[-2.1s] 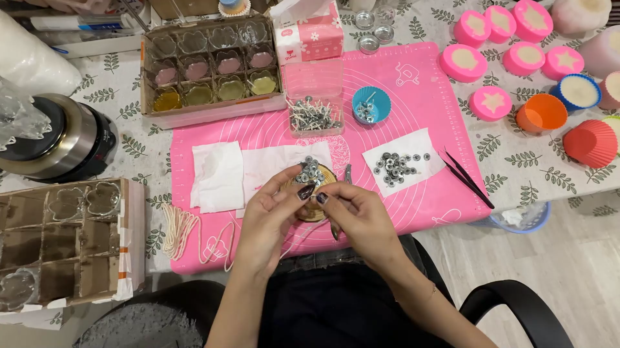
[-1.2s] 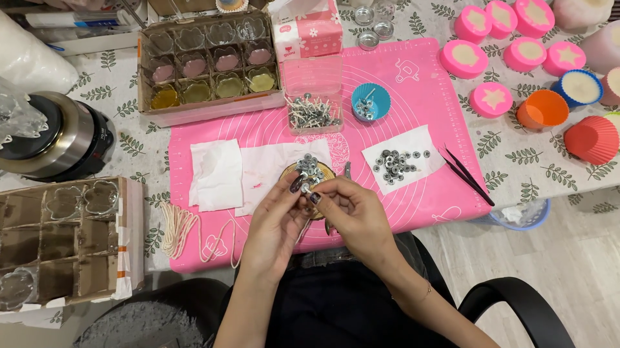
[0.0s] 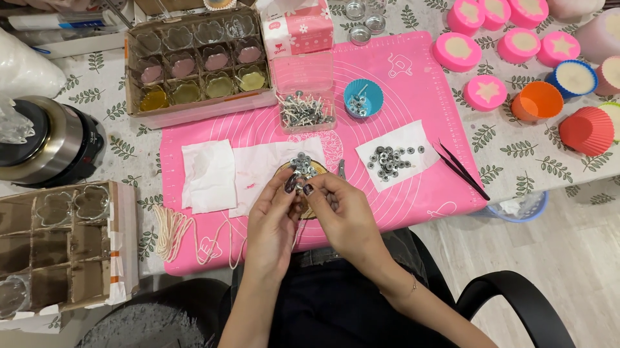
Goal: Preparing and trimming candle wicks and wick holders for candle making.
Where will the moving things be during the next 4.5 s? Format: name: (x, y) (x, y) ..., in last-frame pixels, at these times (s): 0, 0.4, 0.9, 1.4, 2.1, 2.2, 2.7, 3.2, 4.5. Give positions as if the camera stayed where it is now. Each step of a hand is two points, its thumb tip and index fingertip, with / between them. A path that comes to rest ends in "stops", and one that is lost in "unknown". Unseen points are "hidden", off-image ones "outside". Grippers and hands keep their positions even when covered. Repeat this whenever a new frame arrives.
light blue scissors: (341, 169) (341, 169) (341, 169) (341, 169) (339, 199) (338, 199) (336, 193) (334, 193) (304, 218)
long white wick string: (297, 233) (288, 231) (282, 226) (283, 226) (282, 219) (284, 217) (280, 214) stops
round metal wick tab: (300, 184) (299, 181) (297, 176) (293, 181) (290, 182) (293, 181) (291, 182) (287, 182) (292, 179)
left hand: (287, 190)/(291, 172) (291, 191)/(282, 173) (284, 190)/(273, 171) (281, 195)/(269, 172) (271, 197)/(260, 178) (275, 196)/(263, 176) (274, 195)/(262, 175) (269, 195)/(256, 176) (269, 189)/(259, 174)
right hand: (308, 192)/(302, 194) (304, 191)/(300, 189) (302, 192)/(298, 188) (296, 197)/(292, 190) (341, 215)/(353, 188) (339, 217)/(350, 186) (338, 205)/(348, 179) (339, 208)/(343, 186) (312, 224)/(295, 227)

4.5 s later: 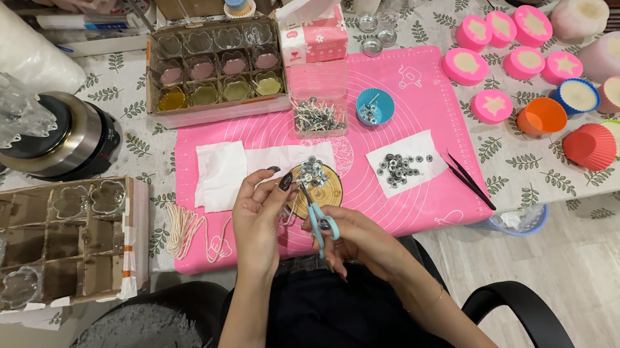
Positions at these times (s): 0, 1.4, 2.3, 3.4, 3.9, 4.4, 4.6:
light blue scissors: (318, 217) (364, 189) (341, 209) stops
long white wick string: (291, 213) (289, 217) (292, 206) (290, 221) (300, 206) (309, 213) (318, 213)
round metal wick tab: (306, 179) (312, 101) hidden hidden hidden hidden hidden
left hand: (284, 188)/(274, 173) (303, 109)/(302, 95) (291, 203)/(289, 175) (297, 190)/(291, 165) (297, 189)/(291, 164) (294, 182)/(285, 162) (283, 169)/(269, 151)
right hand: (325, 223)/(307, 226) (362, 205)/(371, 201) (316, 203)/(308, 192) (329, 205)/(317, 203) (334, 173)/(324, 165) (325, 173)/(322, 160) (323, 175)/(315, 169)

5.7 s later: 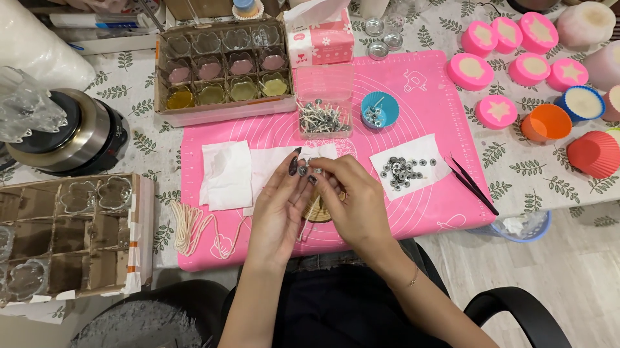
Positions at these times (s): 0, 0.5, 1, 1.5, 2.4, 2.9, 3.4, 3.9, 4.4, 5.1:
long white wick string: (307, 220) (301, 219) (299, 225) (296, 231) (314, 207) (295, 215) (291, 216) (296, 213) (320, 204) (307, 231)
round metal wick tab: (302, 171) (308, 175) (308, 181) (310, 180) (309, 181) (318, 184) (315, 186) (315, 185) (315, 181) (295, 177)
left hand: (293, 173)/(297, 156) (295, 175)/(291, 155) (297, 179)/(291, 158) (297, 179)/(296, 162) (298, 189)/(275, 160) (312, 199)/(284, 160) (308, 198)/(294, 155) (311, 197)/(306, 156) (308, 193)/(294, 147) (279, 185)/(287, 167)
right hand: (318, 178)/(315, 163) (314, 185)/(315, 174) (316, 187)/(320, 180) (320, 191)/(320, 178) (323, 184)/(310, 179) (331, 187)/(320, 180) (328, 189)/(319, 182) (327, 190)/(318, 181) (327, 186)/(318, 179) (328, 192)/(326, 169)

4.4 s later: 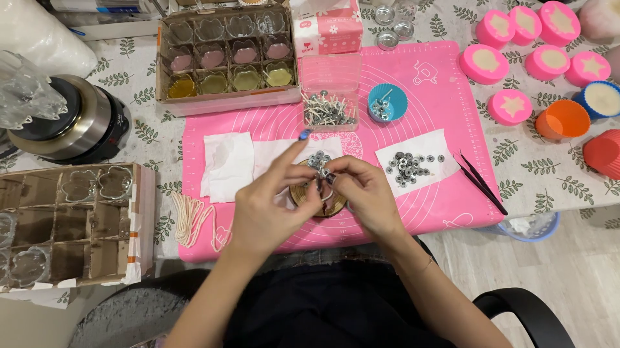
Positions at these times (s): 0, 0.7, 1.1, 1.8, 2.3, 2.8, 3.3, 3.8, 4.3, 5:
black tweezers: (482, 186) (482, 186) (484, 177) (535, 155) (373, 194) (387, 193) (362, 200) (359, 209) stops
long white wick string: (327, 197) (313, 224) stops
round metal wick tab: (323, 174) (301, 169) (304, 171) (322, 178) (323, 178) (320, 178) (315, 171) (318, 172) (317, 176) (312, 176)
left hand: (315, 186)/(302, 138) (285, 176)/(293, 159) (292, 174)/(297, 160) (309, 180)/(314, 166) (309, 183)/(308, 162) (301, 183)/(308, 161) (295, 182)/(301, 159) (300, 185)/(304, 161) (304, 188)/(296, 161) (299, 185)/(290, 159)
right hand: (334, 179)/(325, 172) (336, 185)/(334, 161) (470, 181)/(486, 163) (543, 174)/(560, 135) (378, 183)/(360, 175) (365, 193)/(371, 183) (346, 199)/(348, 182) (341, 203)/(343, 185) (344, 201)/(344, 186) (346, 205)/(341, 189)

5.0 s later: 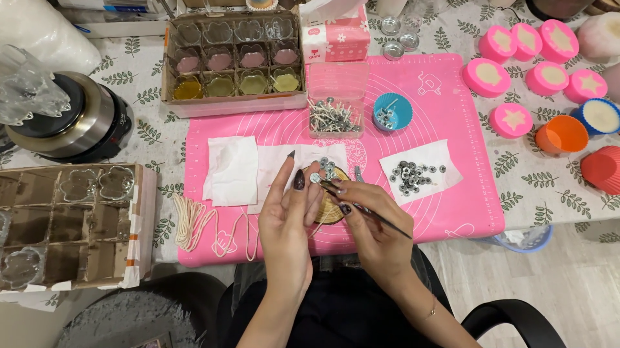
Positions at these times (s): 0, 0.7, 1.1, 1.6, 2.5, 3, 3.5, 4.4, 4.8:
black tweezers: (368, 210) (372, 209) (373, 210) (377, 188) (503, 183) (498, 178) (501, 183) (503, 174) (497, 171)
round metal wick tab: (315, 178) (315, 179) (317, 179) (317, 176) (325, 174) (342, 171) (386, 182) (301, 181) (275, 178)
left hand: (302, 186)/(293, 160) (303, 184)/(288, 159) (305, 183)/(297, 159) (304, 177)/(302, 157) (317, 178)/(307, 153) (349, 178)/(347, 155) (403, 184)/(402, 164) (294, 183)/(297, 155) (270, 180)/(257, 157)
right hand: (349, 207)/(344, 191) (351, 205)/(344, 182) (348, 207)/(338, 185) (359, 192)/(345, 173) (483, 183)/(475, 172) (484, 174)/(472, 158) (485, 180)/(473, 167) (512, 162)/(485, 151) (504, 164)/(489, 172)

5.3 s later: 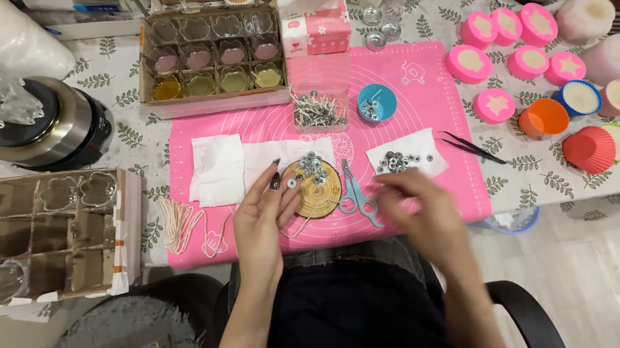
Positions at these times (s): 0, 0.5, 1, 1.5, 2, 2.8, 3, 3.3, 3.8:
long white wick string: (302, 226) (300, 214) (303, 228) (308, 230) (309, 225) (297, 222) (312, 226) (314, 220) (300, 210)
round metal wick tab: (292, 183) (294, 182) (297, 181) (303, 183) (307, 180) (314, 189) (298, 179) (319, 183) (316, 181)
left hand: (277, 188)/(275, 168) (273, 186)/(275, 166) (274, 185)/(279, 165) (283, 187)/(283, 164) (290, 190)/(282, 164) (310, 201)/(295, 169) (285, 195)/(258, 163) (306, 188)/(294, 163) (293, 189)/(274, 164)
right hand: (383, 199)/(379, 180) (341, 190)/(328, 180) (316, 194)/(310, 189) (316, 195)/(315, 192) (315, 192)/(320, 169) (323, 191)/(326, 156) (329, 191)/(332, 159) (335, 196)/(330, 174) (351, 206)/(360, 185)

